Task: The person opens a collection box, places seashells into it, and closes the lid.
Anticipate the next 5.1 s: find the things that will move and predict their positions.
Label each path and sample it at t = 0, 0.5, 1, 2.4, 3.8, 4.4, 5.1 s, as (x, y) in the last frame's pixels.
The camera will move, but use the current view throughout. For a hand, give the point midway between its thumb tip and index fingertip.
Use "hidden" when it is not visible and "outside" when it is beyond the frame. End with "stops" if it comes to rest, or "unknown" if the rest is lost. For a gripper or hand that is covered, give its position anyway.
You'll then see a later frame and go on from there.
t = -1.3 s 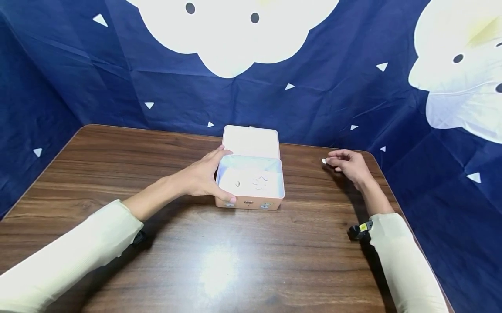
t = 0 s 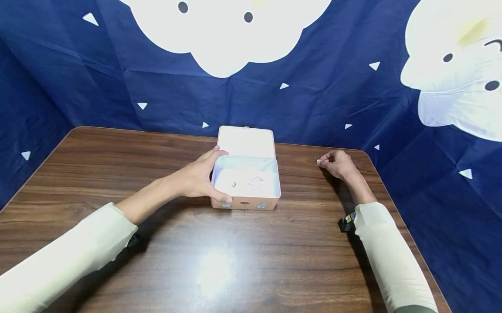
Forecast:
small white seashell: (319, 162) (317, 162) (314, 157) (284, 162) (264, 162) (256, 181) hidden
right hand: (313, 163) (313, 163) (308, 157) (277, 160) (257, 160) (254, 159) (273, 160)

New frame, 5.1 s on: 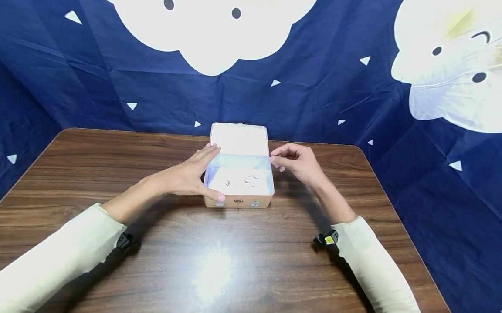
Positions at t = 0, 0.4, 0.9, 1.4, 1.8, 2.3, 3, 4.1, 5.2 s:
left hand: (214, 171) (211, 156) (205, 147) (206, 147) (206, 147) (205, 146) (205, 147) (199, 146) (203, 161)

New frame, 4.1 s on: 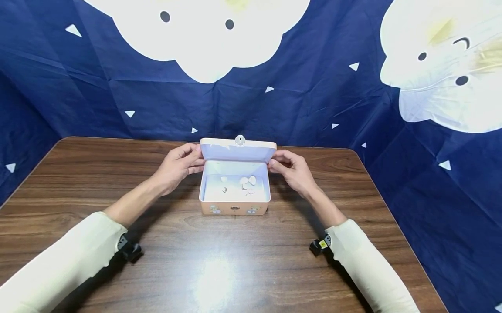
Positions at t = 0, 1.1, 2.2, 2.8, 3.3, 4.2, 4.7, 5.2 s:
left hand: (195, 151) (200, 166) (200, 167) (214, 179) (217, 180) stops
right hand: (263, 161) (262, 170) (265, 168) (249, 203) (236, 216) (236, 221) (239, 216) (239, 191)

